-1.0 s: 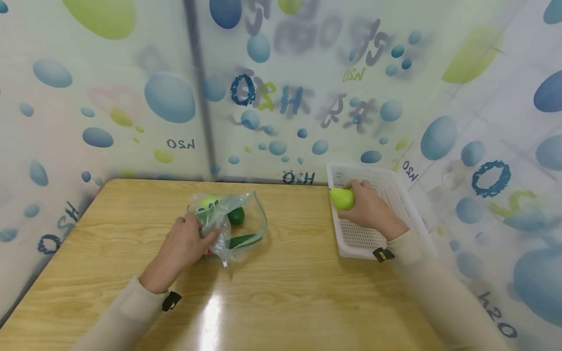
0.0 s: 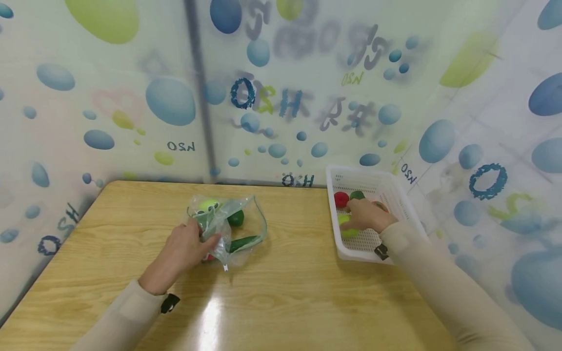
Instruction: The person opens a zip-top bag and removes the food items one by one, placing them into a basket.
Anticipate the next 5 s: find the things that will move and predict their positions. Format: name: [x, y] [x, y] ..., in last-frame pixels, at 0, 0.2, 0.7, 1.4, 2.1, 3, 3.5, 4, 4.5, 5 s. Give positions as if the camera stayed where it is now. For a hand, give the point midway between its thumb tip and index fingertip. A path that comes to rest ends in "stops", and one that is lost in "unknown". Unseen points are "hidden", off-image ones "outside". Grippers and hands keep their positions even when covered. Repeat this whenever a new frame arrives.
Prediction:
red apple: [209, 254] [209, 254] [209, 254] [209, 254] [217, 245] [229, 238] [239, 234] [258, 234] [287, 224] [324, 213]
left hand: [206, 238] [206, 238] [207, 238] [205, 239] [204, 232] [210, 230] [208, 231] [213, 220] [215, 224] [212, 226]
right hand: [339, 220] [339, 217] [321, 206] [236, 236] [220, 239] [216, 237] [232, 235] [251, 236] [280, 225] [316, 214]

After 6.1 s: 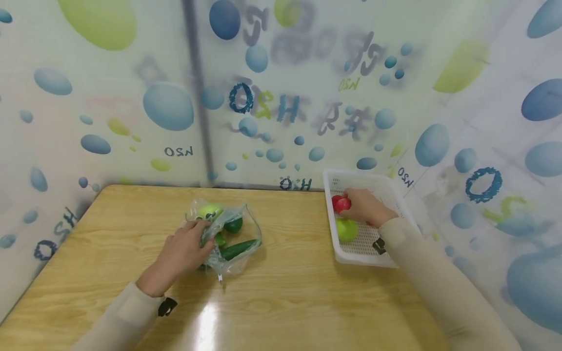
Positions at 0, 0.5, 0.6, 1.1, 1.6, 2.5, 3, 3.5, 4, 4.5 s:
red apple: [343, 206] [345, 213] [346, 214] [352, 218] [357, 221] stops
right hand: [336, 210] [340, 213] [338, 212] [323, 203] [285, 221] [228, 246] [235, 251] [241, 250] [239, 246] [249, 241]

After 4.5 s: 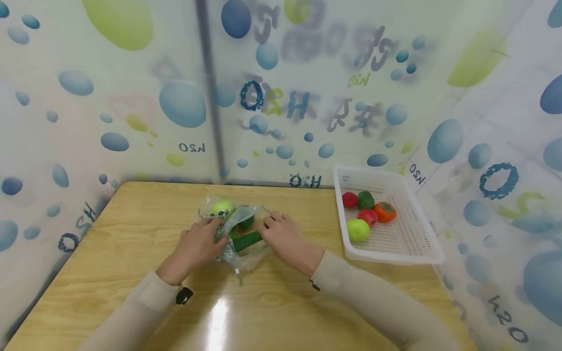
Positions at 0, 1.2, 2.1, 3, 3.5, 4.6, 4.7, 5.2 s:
dark green cucumber: [250, 240] [277, 223] [314, 218] [353, 217] [373, 231] [375, 244] stops
right hand: [260, 235] [294, 218] [329, 215] [363, 221] [387, 234] [362, 226] [355, 225] [298, 230]

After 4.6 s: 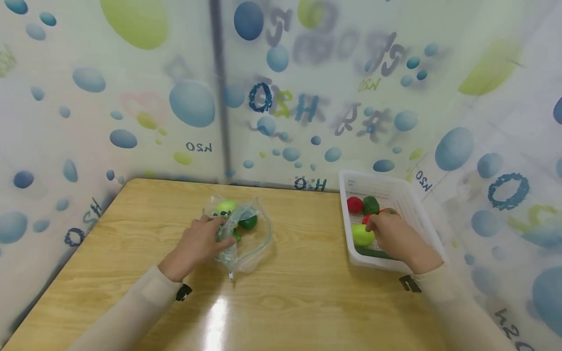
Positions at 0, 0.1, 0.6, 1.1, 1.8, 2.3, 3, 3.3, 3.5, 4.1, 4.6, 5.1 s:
orange persimmon: hidden hidden hidden hidden hidden [227, 240] [230, 247] [231, 249] [232, 249] [234, 244] [242, 237] [268, 234]
left hand: [226, 232] [225, 232] [225, 232] [220, 233] [216, 232] [212, 228] [215, 228] [216, 228] [216, 227] [216, 228] [217, 229] [226, 220]
right hand: [367, 232] [360, 230] [303, 234] [251, 234] [235, 231] [219, 239] [217, 244] [219, 244] [219, 244] [225, 239] [235, 236] [259, 234]

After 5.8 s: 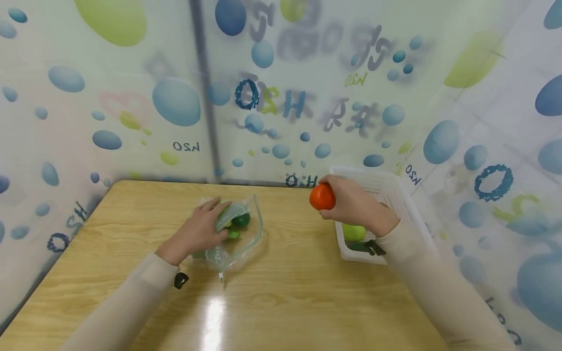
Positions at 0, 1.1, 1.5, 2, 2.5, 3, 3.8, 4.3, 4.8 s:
clear zip-top bag: [230, 235] [227, 236] [226, 236] [226, 236] [225, 237] [220, 237] stops
orange persimmon: [322, 197] [342, 202] [354, 214] stops
green pear: [216, 212] [216, 212] [216, 212] [216, 212] [216, 212] [219, 232] stops
left hand: [225, 216] [218, 219] [218, 219] [217, 217] [216, 216] [210, 216] stops
right hand: [316, 199] [339, 209] [336, 194] [301, 191] [241, 227] [228, 230] [220, 229] stops

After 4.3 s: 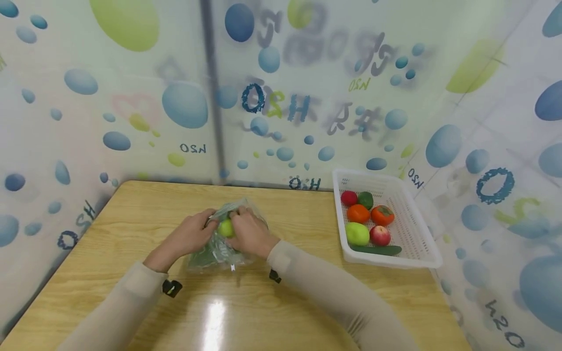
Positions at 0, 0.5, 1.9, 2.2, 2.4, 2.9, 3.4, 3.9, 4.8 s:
green pear: [227, 228] [229, 230] [261, 209] [305, 193] [328, 187] [355, 196] [349, 202] [348, 209] [349, 207]
left hand: [217, 215] [216, 216] [213, 218] [209, 218] [206, 220] [205, 226] [204, 228] [204, 232] [202, 234]
right hand: [224, 229] [224, 231] [255, 209] [298, 193] [322, 186] [350, 197] [346, 202] [343, 199] [231, 241]

